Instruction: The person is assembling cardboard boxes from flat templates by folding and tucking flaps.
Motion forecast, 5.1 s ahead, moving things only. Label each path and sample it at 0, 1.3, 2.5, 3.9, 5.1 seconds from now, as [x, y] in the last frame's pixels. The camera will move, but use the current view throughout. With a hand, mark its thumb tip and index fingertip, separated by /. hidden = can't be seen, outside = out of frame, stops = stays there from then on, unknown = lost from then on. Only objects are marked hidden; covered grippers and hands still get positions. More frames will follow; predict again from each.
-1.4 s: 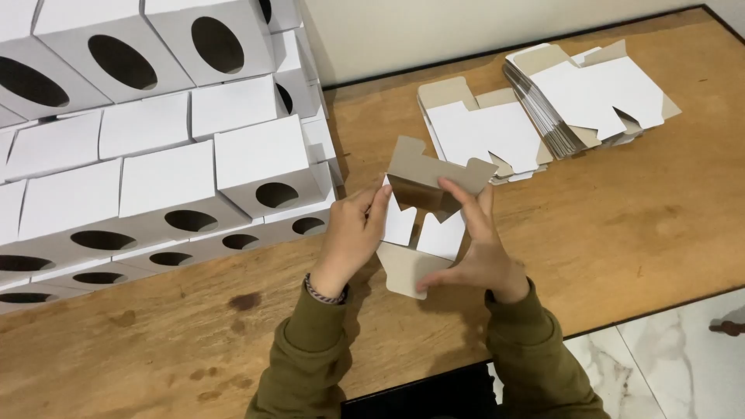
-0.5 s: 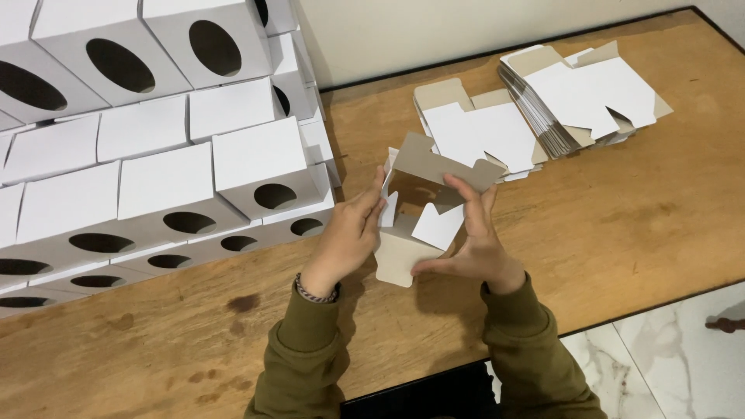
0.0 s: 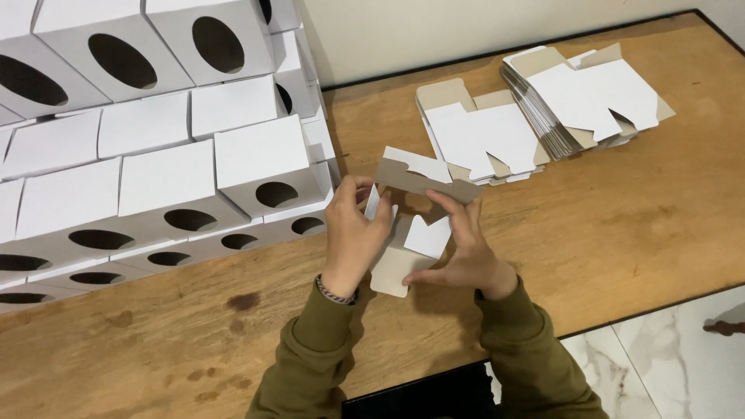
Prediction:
white cardboard box with oval window: [417, 218] [416, 202] [417, 189] [432, 217] [414, 217]
left hand: [388, 195]/[375, 181] [369, 220]/[400, 197] [397, 204]/[408, 196] [405, 197]/[390, 160] [410, 265]/[395, 200]
right hand: [405, 288]/[429, 194] [486, 218]/[454, 200] [440, 203]/[440, 209] [468, 200]/[490, 181] [458, 252]/[447, 186]

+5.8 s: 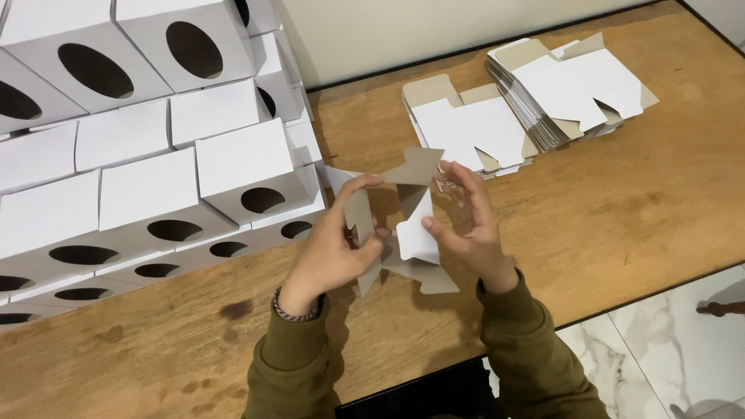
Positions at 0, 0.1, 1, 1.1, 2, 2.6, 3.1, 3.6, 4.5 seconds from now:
white cardboard box with oval window: [396, 219] [394, 214] [403, 206] [405, 203] [395, 197] [399, 219] [421, 204] [412, 190] [397, 183]
left hand: [375, 243]/[381, 182] [373, 243]/[377, 182] [396, 247]/[407, 178] [399, 246]/[405, 176] [407, 225]/[381, 165] [401, 218]/[372, 162] [414, 263]/[379, 158] [348, 218]/[363, 202] [359, 206]/[355, 174]
right hand: [425, 220]/[452, 160] [427, 209]/[462, 157] [436, 196]/[434, 196] [441, 191]/[434, 205] [409, 235]/[433, 184] [402, 252]/[419, 202] [465, 191]/[465, 210] [458, 190]/[506, 183] [432, 211]/[437, 197]

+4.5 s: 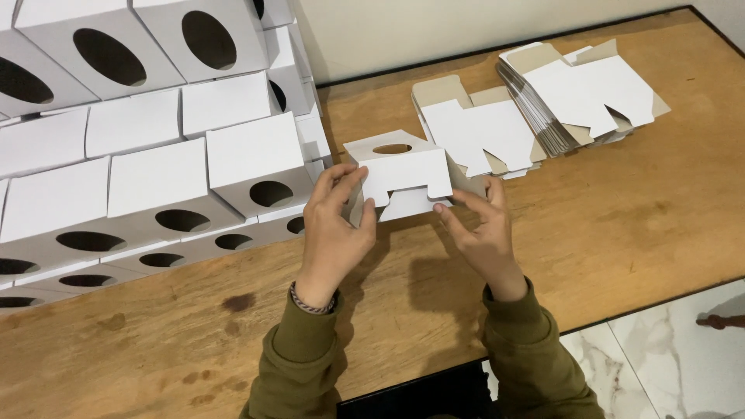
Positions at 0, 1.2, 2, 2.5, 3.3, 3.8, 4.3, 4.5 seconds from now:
white cardboard box with oval window: [407, 182] [417, 187] [434, 193] [421, 202] [416, 191] [407, 204] [398, 212] [399, 215]
left hand: [370, 202]/[367, 171] [363, 183]/[372, 170] [379, 229]/[399, 195] [405, 207]/[407, 169] [398, 197]/[383, 161] [386, 192]/[378, 163] [382, 194]/[371, 164] [385, 196]/[376, 168]
right hand: [441, 211]/[447, 197] [438, 225]/[433, 222] [424, 226]/[435, 212] [441, 226]/[449, 212] [451, 193]/[453, 170] [447, 201]/[427, 216] [436, 215]/[419, 221] [440, 217]/[424, 223]

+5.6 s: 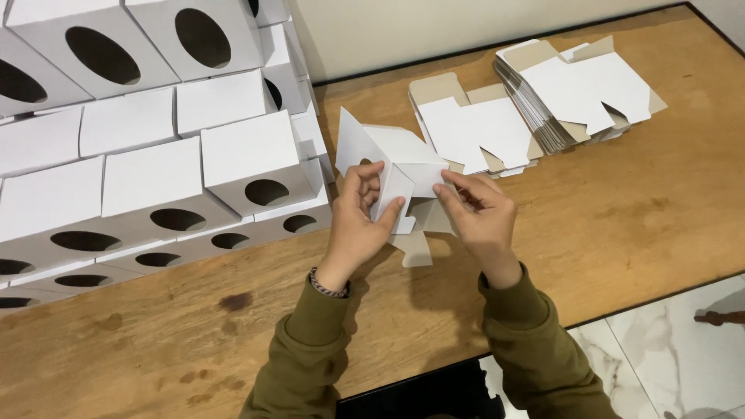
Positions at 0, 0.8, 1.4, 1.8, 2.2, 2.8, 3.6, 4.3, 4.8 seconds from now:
white cardboard box with oval window: [398, 184] [417, 196] [407, 182] [394, 164] [397, 172] [392, 170] [399, 171] [420, 173] [425, 175]
left hand: [400, 199]/[382, 163] [384, 196]/[368, 152] [380, 189]/[356, 146] [371, 182]/[339, 144] [382, 190]/[355, 149] [378, 191]/[351, 150] [384, 192]/[352, 151] [411, 198]/[353, 162] [409, 208]/[376, 159]
right hand: [436, 190]/[444, 174] [472, 172]/[478, 161] [437, 190]/[432, 190] [426, 217]/[421, 207] [431, 192]/[445, 213] [425, 192]/[437, 207] [423, 192]/[425, 186] [454, 183]/[459, 164] [478, 176]/[472, 162]

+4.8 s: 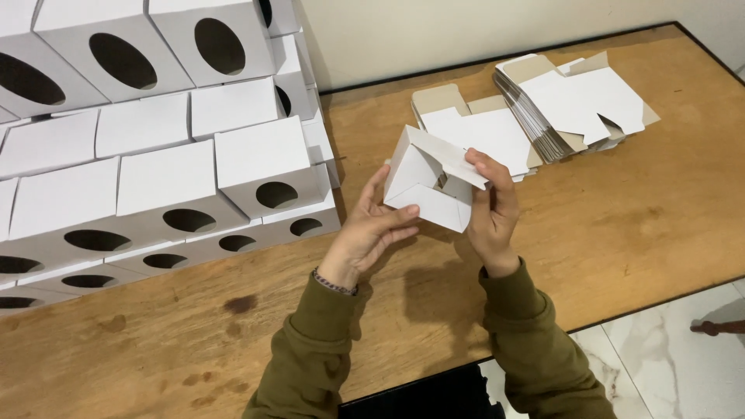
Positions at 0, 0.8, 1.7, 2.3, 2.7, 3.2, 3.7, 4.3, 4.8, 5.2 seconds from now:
white cardboard box with oval window: [432, 179] [418, 178] [416, 185] [407, 188] [408, 182] [411, 183] [406, 151] [433, 136] [423, 172] [409, 185]
left hand: [417, 210]/[383, 164] [412, 199]/[367, 155] [410, 210]/[372, 155] [403, 216]/[368, 153] [393, 195]/[354, 163] [391, 193]/[371, 161] [388, 199]/[368, 157] [403, 211]/[378, 154] [389, 240]/[372, 165] [386, 239]/[367, 170]
right hand: [483, 180]/[478, 166] [445, 198]/[457, 172] [428, 205]/[444, 179] [432, 207]/[430, 179] [436, 199]/[444, 168] [436, 202]/[458, 163] [466, 188]/[449, 171] [399, 222]/[496, 152] [448, 216]/[465, 168] [467, 218]/[448, 182]

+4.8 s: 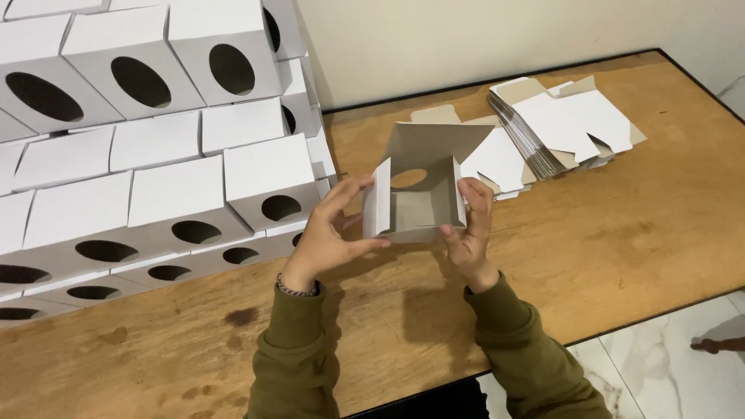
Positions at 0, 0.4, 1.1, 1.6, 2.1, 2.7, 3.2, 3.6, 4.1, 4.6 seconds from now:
white cardboard box with oval window: [423, 186] [409, 199] [420, 202] [418, 196] [443, 210] [438, 211] [441, 206] [431, 212] [421, 215] [406, 219]
left hand: [390, 251]/[375, 180] [387, 250]/[369, 184] [381, 247]/[381, 191] [378, 244]/[376, 188] [419, 280]/[415, 206] [402, 206]/[397, 181] [420, 283]/[406, 183] [403, 262]/[399, 206] [392, 250]/[383, 199] [382, 250]/[360, 200]
right hand: [447, 228]/[463, 183] [465, 230]/[446, 197] [450, 190]/[455, 190] [445, 194]/[450, 193] [484, 176]/[476, 187] [483, 181]/[474, 190] [489, 177]/[478, 185] [469, 199]/[475, 178] [473, 221]/[455, 209] [443, 229]/[439, 219]

